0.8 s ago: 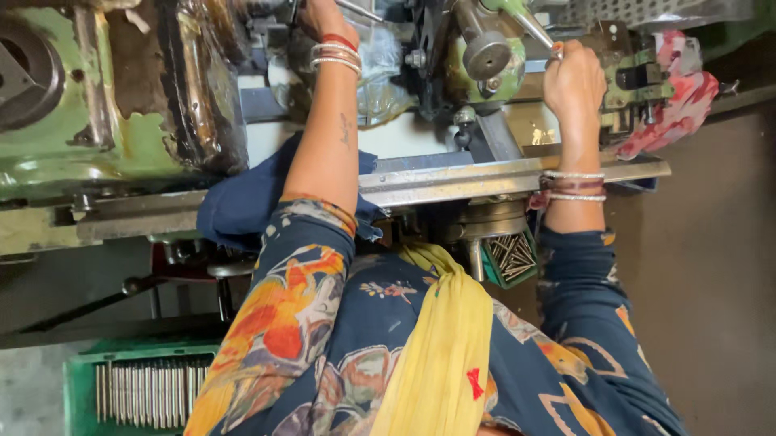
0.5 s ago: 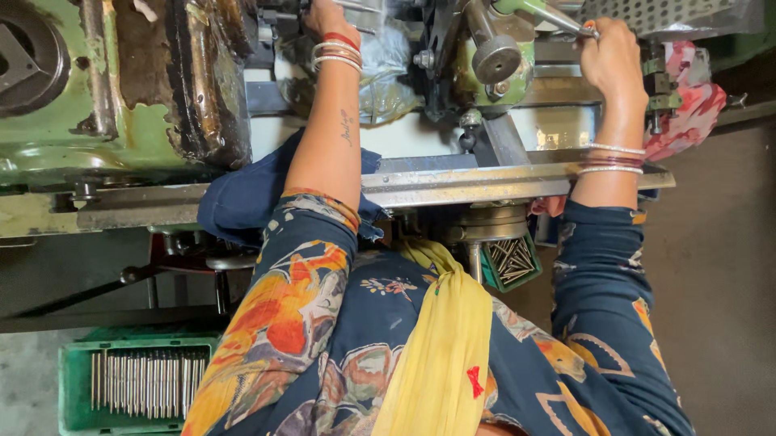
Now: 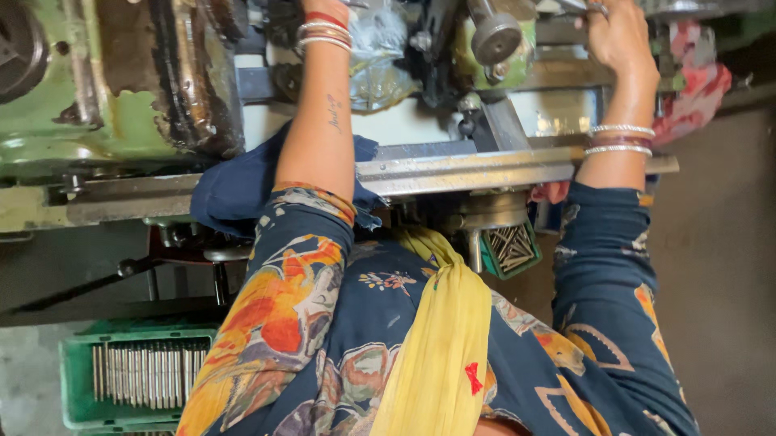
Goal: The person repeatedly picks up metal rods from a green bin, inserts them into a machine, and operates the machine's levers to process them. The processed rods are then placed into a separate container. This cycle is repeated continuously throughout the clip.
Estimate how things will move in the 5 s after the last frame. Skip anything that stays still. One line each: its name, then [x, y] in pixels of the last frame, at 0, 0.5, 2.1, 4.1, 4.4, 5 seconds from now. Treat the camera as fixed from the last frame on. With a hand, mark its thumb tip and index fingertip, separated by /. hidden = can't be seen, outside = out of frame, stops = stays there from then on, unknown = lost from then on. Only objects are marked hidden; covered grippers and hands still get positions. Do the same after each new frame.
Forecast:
machine lever with black knob: [572, 5] [591, 39] hidden hidden hidden hidden
metal rod: [352, 4] [326, 1] [249, 272] hidden hidden hidden
metal rod: hidden hidden hidden hidden [246, 264] [222, 283]
round metal collar: hidden hidden [277, 232] [296, 218] [267, 244] [260, 267]
left hand: outside outside [279, 245]/[251, 241] unknown
right hand: [590, 12]/[580, 13] [602, 37]/[599, 30] [293, 213]/[295, 219] [312, 224]/[315, 225] [288, 241]/[292, 252] [283, 245]/[283, 252]

